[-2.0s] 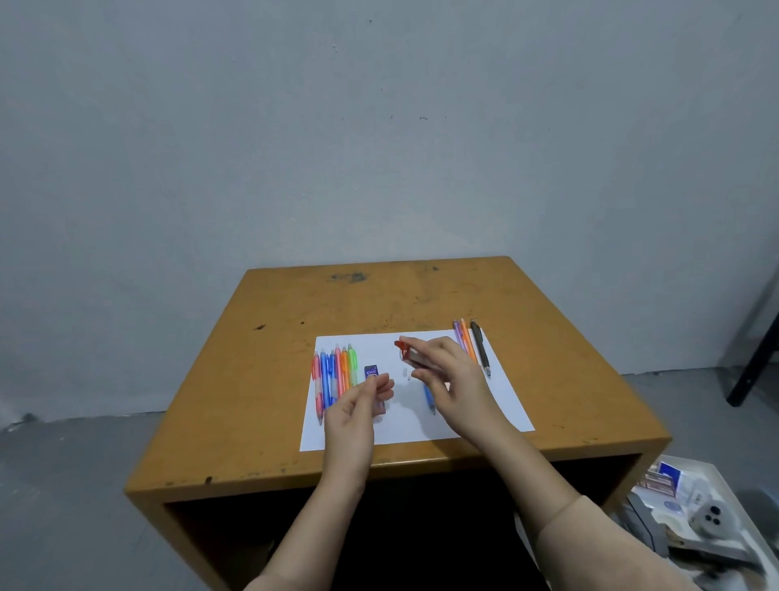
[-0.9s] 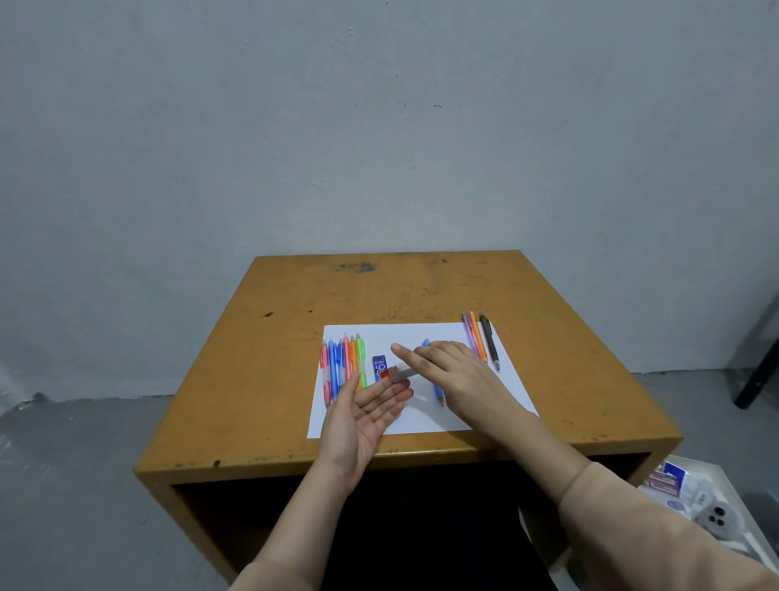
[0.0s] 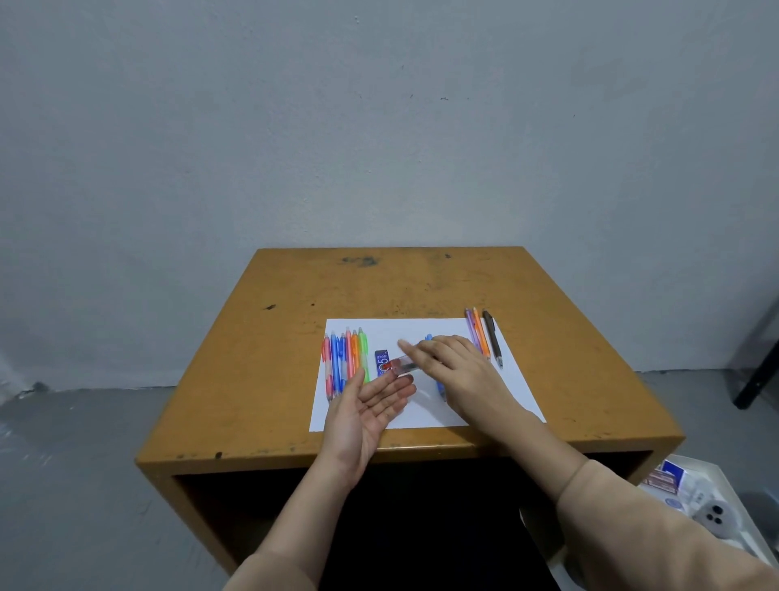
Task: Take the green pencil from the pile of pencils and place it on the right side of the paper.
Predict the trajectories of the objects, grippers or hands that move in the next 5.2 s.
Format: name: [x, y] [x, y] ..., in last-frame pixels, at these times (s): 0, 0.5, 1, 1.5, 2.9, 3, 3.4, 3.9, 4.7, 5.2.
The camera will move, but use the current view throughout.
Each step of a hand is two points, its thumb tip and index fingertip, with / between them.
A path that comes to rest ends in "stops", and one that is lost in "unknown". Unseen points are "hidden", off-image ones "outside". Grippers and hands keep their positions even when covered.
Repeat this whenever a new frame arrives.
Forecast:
red pencil lead case: [404, 364] [407, 368] [407, 370] [423, 366] [439, 359] [439, 356] [459, 343] [451, 328] [452, 340] [452, 345]
thin pencil lead: hidden hidden hidden [407, 378] [414, 372] [406, 370] [371, 377] [366, 385] stops
left hand: [361, 364]/[396, 374] [363, 364]/[395, 374] [392, 374]/[397, 375] [391, 377]/[395, 378] [396, 380]/[398, 371] [386, 378]/[386, 371] [355, 386]/[354, 374] [349, 395]/[350, 382] stops
right hand: [430, 373]/[403, 338] [434, 365]/[404, 344] [437, 370]/[409, 344] [457, 369]/[427, 342] [472, 364]/[442, 336] [472, 362]/[445, 332] [459, 354]/[453, 314] [443, 345]/[454, 293] [444, 343]/[445, 309] [452, 339]/[448, 310]

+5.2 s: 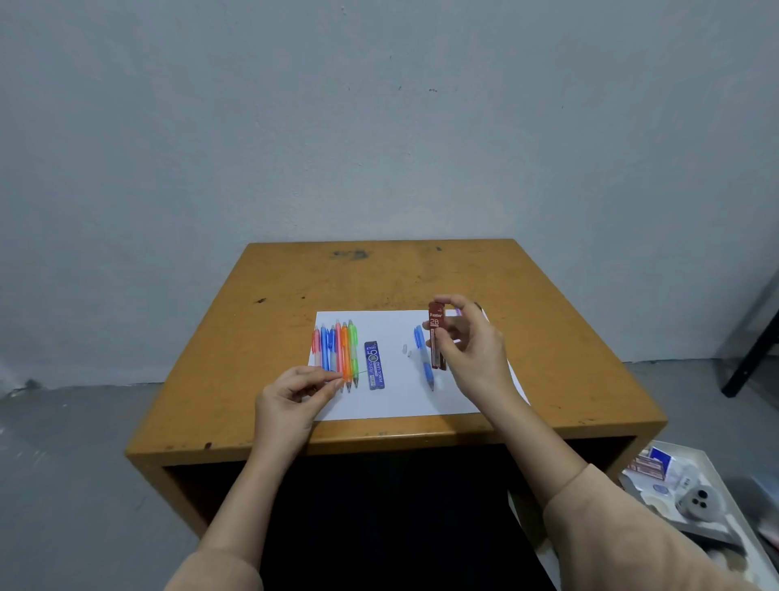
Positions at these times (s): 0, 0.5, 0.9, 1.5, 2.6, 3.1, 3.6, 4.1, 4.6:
red pencil lead case: [437, 334] [402, 369] [389, 380] [386, 377] [382, 363] stops
blue mechanical pencil: [425, 357] [425, 357] [425, 357] [425, 357] [425, 357] [421, 346] [424, 335] [425, 346] [398, 355]
right hand: [438, 328]/[434, 299] [401, 352]/[395, 336] [389, 361]/[384, 353] [383, 390]/[382, 365] [417, 347]/[412, 335] [426, 352]/[432, 349] [433, 343]/[432, 325] [411, 349]/[412, 331] [395, 366]/[383, 340]

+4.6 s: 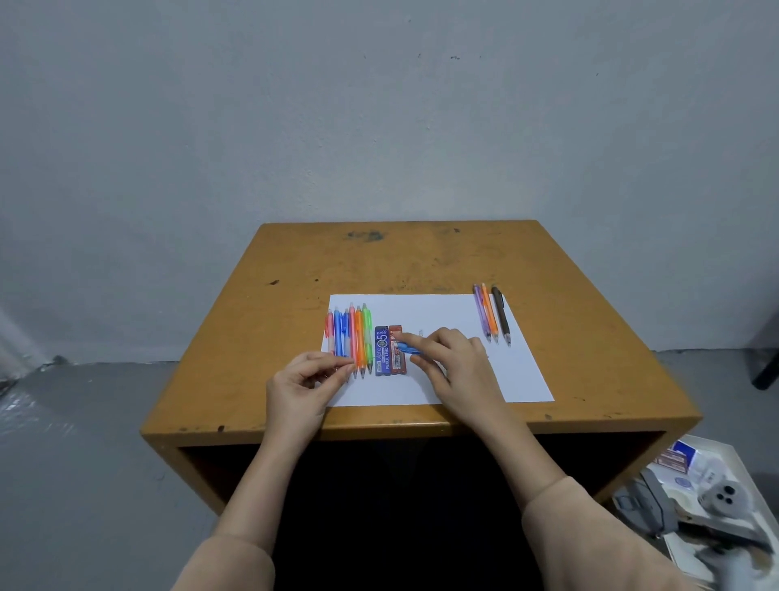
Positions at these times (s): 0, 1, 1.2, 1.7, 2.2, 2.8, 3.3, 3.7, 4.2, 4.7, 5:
blue mechanical pencil: [420, 350] [414, 365] [414, 365] [411, 364] [410, 365] [423, 365] [427, 361] stops
right hand: [411, 353]/[399, 325] [413, 364]/[389, 348] [411, 364]/[388, 349] [411, 365]/[387, 348] [409, 367]/[385, 350] [408, 368]/[397, 350] [412, 363]/[401, 349] stops

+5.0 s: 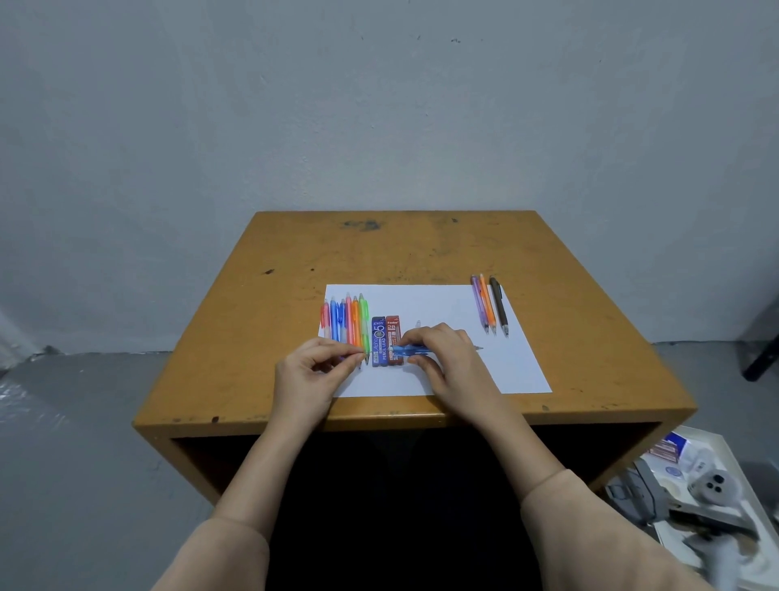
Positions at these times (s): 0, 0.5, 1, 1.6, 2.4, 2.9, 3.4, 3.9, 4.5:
blue mechanical pencil: [426, 350] [430, 350] [430, 348] [436, 343] [440, 340] [421, 292] [376, 308] [370, 317] [370, 318]
left hand: [358, 359]/[358, 346] [363, 348]/[361, 334] [364, 352]/[363, 336] [379, 349]/[357, 315] [402, 351]/[401, 319] [363, 340]/[354, 312] [362, 344]/[353, 322] [359, 346]/[351, 326] [358, 345]/[350, 328]
right hand: [409, 353]/[400, 339] [413, 351]/[404, 338] [414, 349]/[406, 335] [421, 341]/[414, 326] [426, 340]/[418, 325] [427, 292]/[415, 280] [392, 293]/[390, 280] [402, 296]/[397, 284] [427, 324]/[430, 315]

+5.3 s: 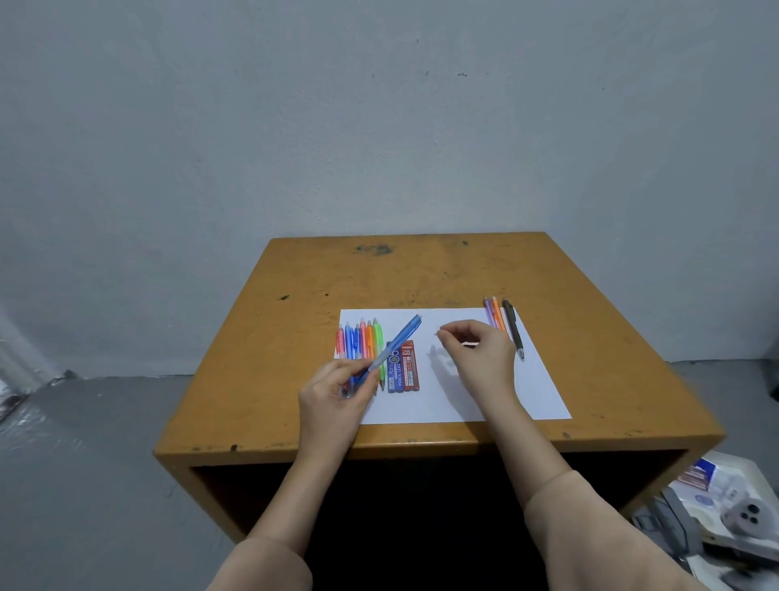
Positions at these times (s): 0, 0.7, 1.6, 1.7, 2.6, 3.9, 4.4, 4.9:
tiny white pencil eraser: [437, 334] [431, 323] [428, 320] [428, 321] [427, 323] [427, 329] [422, 320] [420, 318]
right hand: [444, 327]/[442, 327] [437, 318]/[434, 315] [435, 320]/[430, 314] [434, 319]/[430, 314] [433, 325]/[429, 318] [431, 331]/[428, 325] [446, 336]/[438, 320] [433, 346]/[426, 336]

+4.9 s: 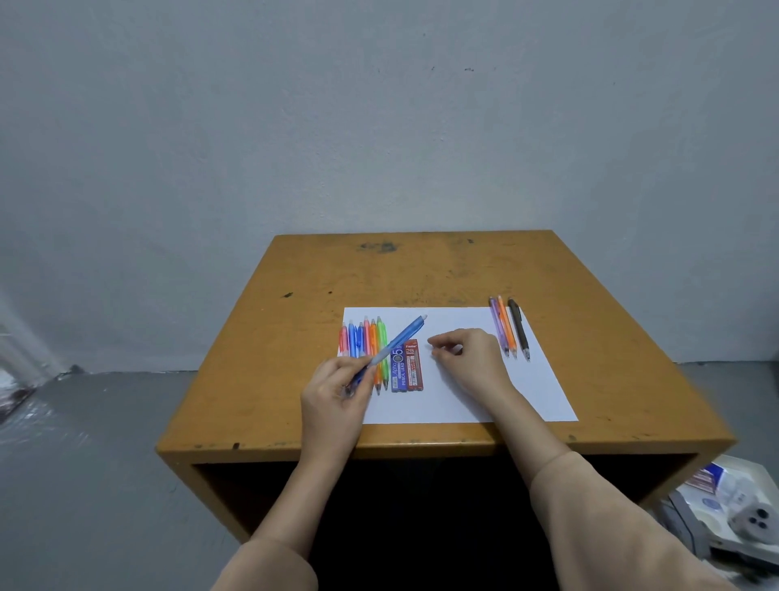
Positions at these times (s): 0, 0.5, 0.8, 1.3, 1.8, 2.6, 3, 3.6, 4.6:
blue mechanical pencil: [387, 350] [391, 352] [394, 352] [394, 353] [390, 356] [448, 336] [451, 335] [452, 340] [454, 343]
small clear pencil cap: [433, 349] [436, 320] [435, 319] [432, 323] [428, 328] [488, 299] [497, 303] [497, 311] [496, 317]
left hand: [371, 371]/[367, 352] [376, 374]/[370, 354] [376, 375]/[372, 356] [376, 376]/[372, 356] [378, 377]/[372, 357] [407, 362]/[418, 372] [368, 357]/[415, 369] [365, 354]/[421, 378] [369, 352]/[420, 378]
right hand: [437, 345]/[431, 335] [444, 321]/[440, 308] [440, 317]/[439, 304] [434, 320]/[432, 308] [430, 325]/[431, 311] [490, 289]/[465, 307] [492, 295]/[481, 319] [484, 302]/[482, 322] [488, 306]/[481, 327]

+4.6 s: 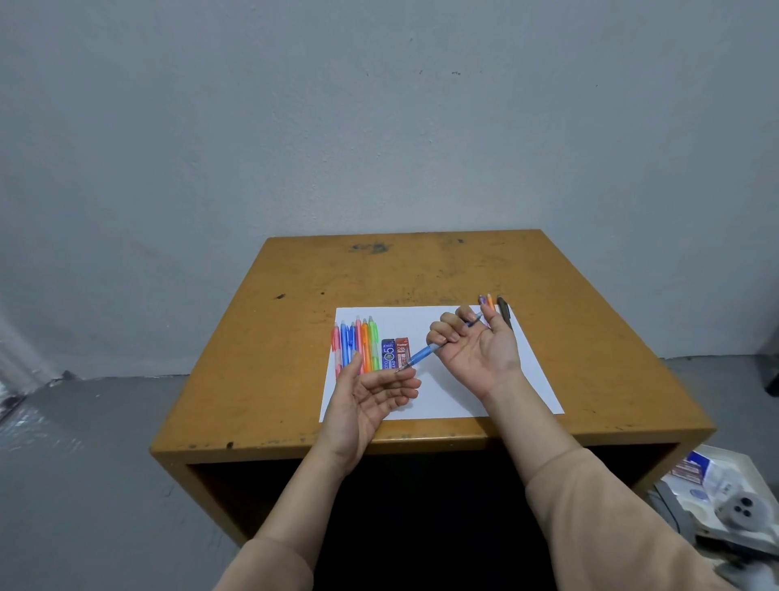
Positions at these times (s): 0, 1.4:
small clear pencil cap: [483, 313] [475, 287]
left hand: [359, 350]/[411, 374] [427, 368]/[419, 349]
right hand: [476, 304]/[469, 324] [453, 313]/[474, 284]

